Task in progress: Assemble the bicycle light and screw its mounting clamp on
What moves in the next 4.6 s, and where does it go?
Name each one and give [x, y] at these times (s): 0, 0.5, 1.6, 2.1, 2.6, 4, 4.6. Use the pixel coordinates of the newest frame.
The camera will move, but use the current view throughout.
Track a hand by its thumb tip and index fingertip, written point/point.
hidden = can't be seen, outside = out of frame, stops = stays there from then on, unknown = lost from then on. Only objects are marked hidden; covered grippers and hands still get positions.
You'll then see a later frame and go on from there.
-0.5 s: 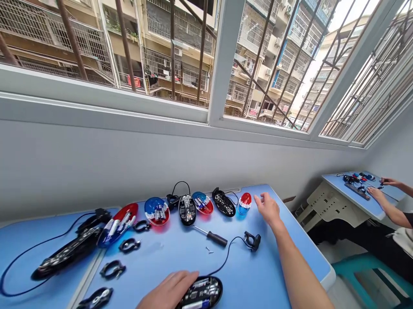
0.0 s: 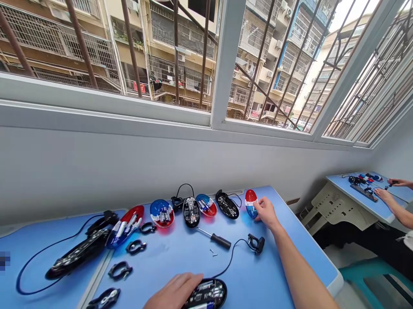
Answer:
red, white and blue light cover: [252, 203] [245, 205] [197, 292] [195, 295] [199, 292] [196, 293] [195, 298]
right hand: [251, 201]/[251, 200] [247, 199]/[243, 201] [211, 299]/[194, 279] [211, 303]/[193, 280] outside/[199, 270] [213, 302]/[214, 285] [218, 257]/[219, 260]

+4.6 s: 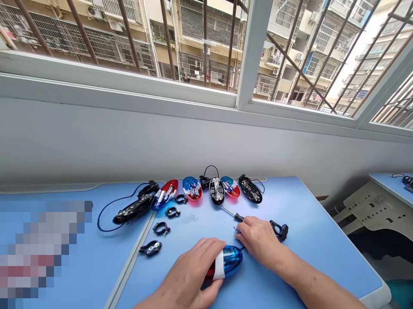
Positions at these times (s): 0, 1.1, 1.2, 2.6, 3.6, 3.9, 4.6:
red, white and blue light cover: [220, 264] [211, 256] [211, 255] hidden hidden hidden hidden
black light base with wired button: [223, 276] [212, 268] [212, 267] [219, 257] [212, 252] stops
small silver screw: hidden [237, 228] [237, 227] [230, 246] [228, 239] stops
left hand: [212, 277]/[226, 260] [201, 267]/[218, 248] [203, 267]/[219, 245] [210, 277]/[229, 244] [208, 264]/[222, 239] [207, 265]/[222, 243] [207, 265]/[221, 244]
right hand: [240, 234]/[241, 237] [241, 232]/[234, 232] [241, 230]/[234, 228] [229, 252]/[232, 255] [234, 240]/[226, 245] [234, 241]/[224, 245] [237, 241]/[225, 244]

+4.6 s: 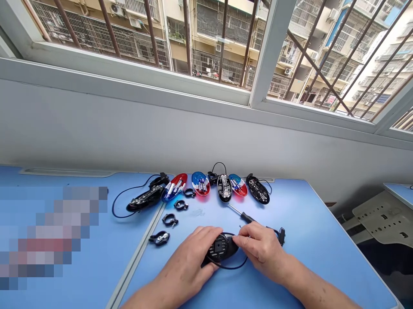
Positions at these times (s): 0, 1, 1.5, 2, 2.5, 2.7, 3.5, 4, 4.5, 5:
black light base with wired button: [218, 248] [218, 248] [219, 248] [219, 247] [224, 247] [225, 243] [218, 250] [220, 257] [219, 259] [216, 257]
small silver screw: [240, 227] [240, 227] [240, 227] [240, 227] [240, 227] [240, 227] [240, 227] [239, 229] [240, 235] [234, 247]
left hand: [212, 259]/[227, 241] [211, 260]/[226, 242] [211, 260]/[227, 241] [211, 260]/[227, 240] [207, 257]/[223, 224] [207, 250]/[217, 222] [214, 262]/[227, 231] [217, 265]/[234, 242] [216, 272]/[229, 255] [212, 271]/[224, 256]
right hand: [244, 240]/[231, 241] [246, 242]/[232, 242] [248, 244]/[234, 246] [251, 234]/[239, 227] [240, 253]/[231, 243] [239, 249]/[232, 244] [245, 247]/[234, 241] [245, 229]/[241, 231] [243, 234]/[242, 239] [238, 247]/[234, 254]

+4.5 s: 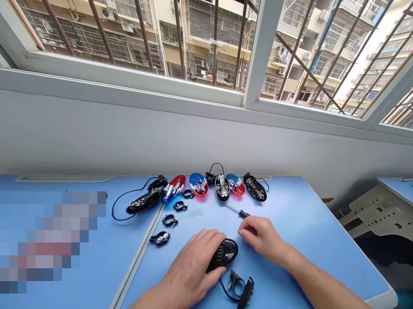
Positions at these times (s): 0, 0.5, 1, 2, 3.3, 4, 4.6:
small silver screw: [239, 232] [232, 242] [230, 244] stops
right hand: [241, 231]/[241, 236] [236, 242]/[232, 249] [236, 243]/[229, 249] [238, 250]/[229, 253] [236, 248]/[231, 252] [237, 246]/[234, 252] [231, 247]/[238, 247]

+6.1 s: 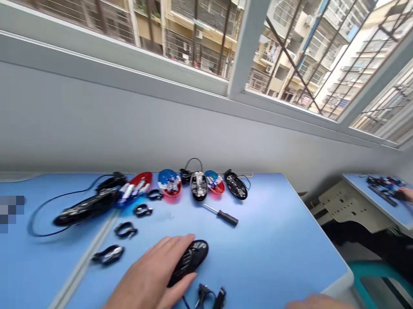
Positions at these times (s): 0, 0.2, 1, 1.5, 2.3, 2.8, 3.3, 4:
black-handled screwdriver: [221, 215] [221, 215] [221, 215] [222, 216] [220, 231] [214, 234] [212, 238] [212, 239]

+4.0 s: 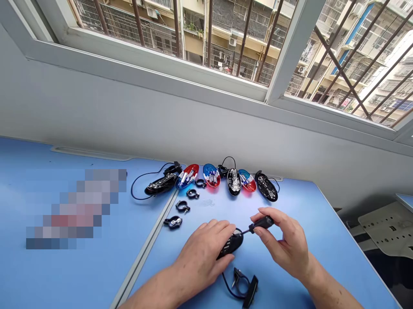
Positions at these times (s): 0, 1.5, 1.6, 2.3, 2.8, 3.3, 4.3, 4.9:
right hand: [260, 228]/[259, 211] [260, 233]/[252, 210] [260, 234]/[253, 210] [258, 234]/[253, 210] [260, 236]/[250, 211] [260, 235]/[251, 212] [256, 234]/[253, 222] [257, 235]/[252, 223]

